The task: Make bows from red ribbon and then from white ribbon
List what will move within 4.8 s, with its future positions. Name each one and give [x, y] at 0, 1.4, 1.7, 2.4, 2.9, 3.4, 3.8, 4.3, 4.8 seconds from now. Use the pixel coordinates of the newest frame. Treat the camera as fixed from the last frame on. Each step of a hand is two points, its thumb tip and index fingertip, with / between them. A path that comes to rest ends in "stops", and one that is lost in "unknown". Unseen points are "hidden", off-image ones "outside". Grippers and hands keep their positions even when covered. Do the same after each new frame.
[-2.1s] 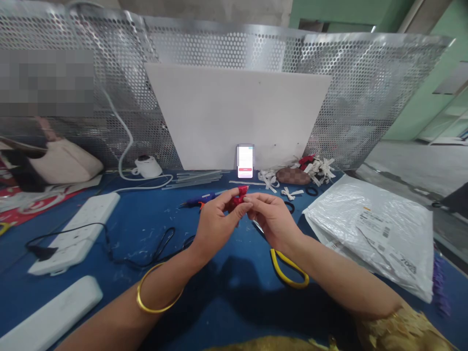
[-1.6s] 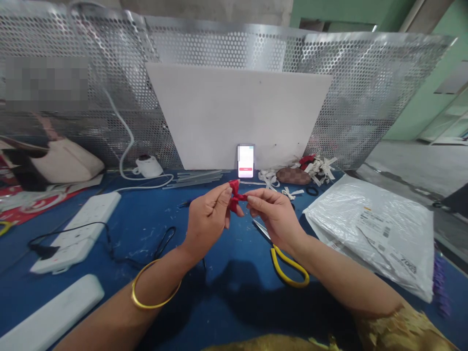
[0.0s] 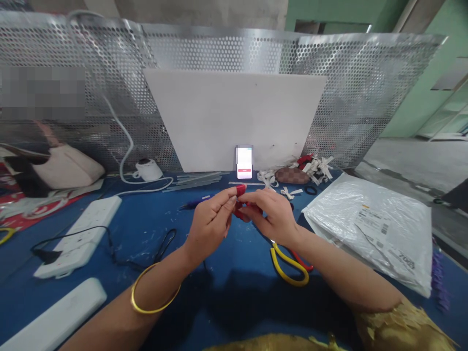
red ribbon bow: [241, 200] [252, 254] [256, 257] [248, 252] [245, 255] [252, 249] [255, 246] [260, 250] [262, 250]
left hand: [238, 199]/[245, 189] [253, 248]/[244, 253] [257, 248]/[260, 257] [251, 246]/[253, 247] [251, 246]/[251, 248] [252, 247]/[255, 240] [253, 253]/[254, 241] [252, 258]/[258, 242] [249, 257]/[252, 236]
right hand: [245, 211]/[239, 206] [259, 250]/[261, 259] [264, 245]/[266, 255] [256, 268]/[259, 273] [254, 272]/[255, 272] [260, 260]/[259, 264] [259, 259]/[258, 258] [261, 259]/[256, 261] [261, 258]/[260, 255]

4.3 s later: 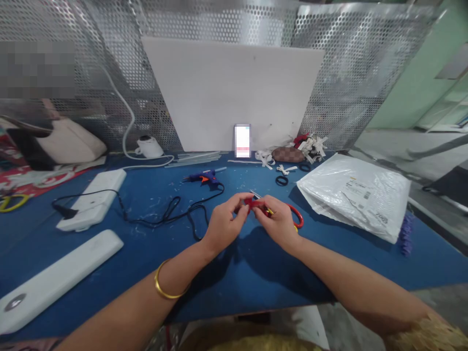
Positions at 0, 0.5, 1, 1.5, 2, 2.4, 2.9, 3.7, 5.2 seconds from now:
red ribbon bow: [254, 203] [256, 201] [254, 201] [250, 209] [248, 209] [253, 209] [247, 211] [248, 209] [243, 211]
left hand: [247, 208]/[253, 198] [244, 206]/[248, 190] [245, 208]/[249, 197] [249, 203]/[247, 203] [248, 204]/[251, 202] [247, 209]/[251, 207] [249, 204]/[250, 206] [248, 206]/[249, 210] [245, 201]/[245, 206]
right hand: [255, 209]/[251, 211] [255, 207]/[254, 205] [257, 202]/[253, 205] [249, 213]/[247, 214] [256, 204]/[248, 212] [248, 210]/[248, 212] [253, 212]/[250, 214] [247, 213]/[249, 226] [256, 212]/[261, 212]

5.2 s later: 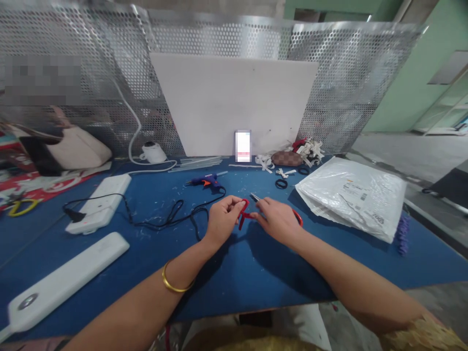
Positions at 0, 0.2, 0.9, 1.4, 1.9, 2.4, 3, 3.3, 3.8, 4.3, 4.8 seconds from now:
scissors with one yellow and one red handle: [282, 213] [275, 215] [341, 196] stops
left hand: [246, 203]/[246, 208] [247, 205]/[246, 210] [245, 203]/[245, 208] [241, 198]/[240, 203] [243, 201]/[242, 205] [243, 200]/[241, 206] [248, 205]/[250, 210] [247, 205]/[249, 209] [247, 207]/[250, 210] [246, 207]/[248, 209] [241, 199]/[238, 189]
right hand: [257, 214]/[262, 214] [279, 218]/[279, 211] [344, 196]/[346, 196] [235, 212]/[239, 217] [243, 217]/[246, 227] [243, 215]/[246, 224] [242, 212]/[245, 218] [241, 215]/[242, 217] [242, 217]/[241, 217] [241, 215]/[243, 219] [250, 203]/[247, 207]

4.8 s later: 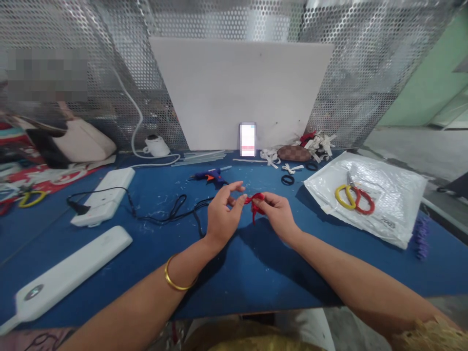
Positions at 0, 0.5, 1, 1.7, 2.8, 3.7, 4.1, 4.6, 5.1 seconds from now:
left hand: [245, 195]/[242, 185] [249, 197]/[246, 200] [250, 196]/[250, 198] [250, 199]/[252, 202] [256, 202]/[253, 207] [256, 207]/[256, 204] [254, 201]/[253, 201] [254, 202]/[255, 203] [254, 204]/[251, 205]
right hand: [255, 199]/[252, 203] [252, 201]/[252, 205] [253, 201]/[253, 205] [252, 203]/[253, 204] [256, 204]/[259, 214] [256, 202]/[267, 211] [253, 200]/[255, 210] [249, 210]/[252, 217] [251, 220]/[253, 228]

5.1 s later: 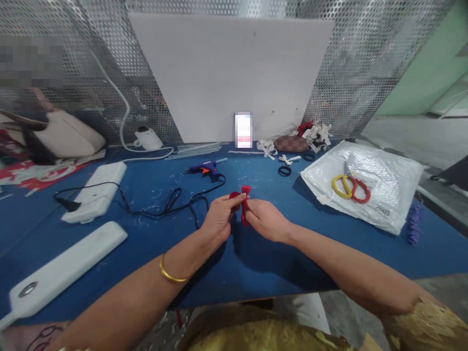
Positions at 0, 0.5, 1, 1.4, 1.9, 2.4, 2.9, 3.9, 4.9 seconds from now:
red ribbon bow: [243, 199] [240, 194] [240, 193] [243, 196] [243, 195] [238, 190] [242, 196] [246, 198] [243, 201]
left hand: [249, 196]/[246, 196] [246, 190]/[244, 191] [247, 191]/[245, 193] [246, 190]/[246, 199] [247, 192]/[247, 195] [244, 187]/[243, 188] [251, 192]/[248, 197] [245, 191]/[244, 191] [244, 187]/[242, 189]
right hand: [247, 211]/[249, 220] [247, 199]/[255, 209] [246, 202]/[248, 212] [240, 205]/[242, 211] [242, 201]/[247, 214] [244, 202]/[246, 207] [255, 186]/[254, 193] [253, 188]/[253, 191] [252, 188]/[250, 197]

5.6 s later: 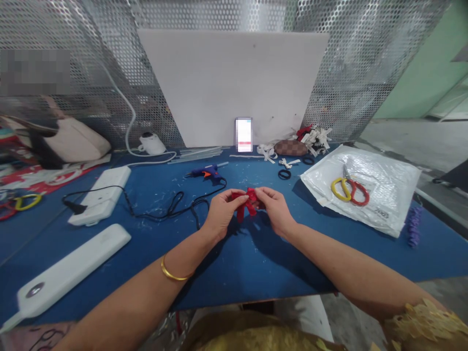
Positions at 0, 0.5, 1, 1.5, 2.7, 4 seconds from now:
right hand: [256, 189]/[253, 196] [255, 189]/[254, 196] [252, 193]/[254, 202] [255, 192]/[254, 197] [251, 195]/[252, 197] [246, 202]/[248, 203]

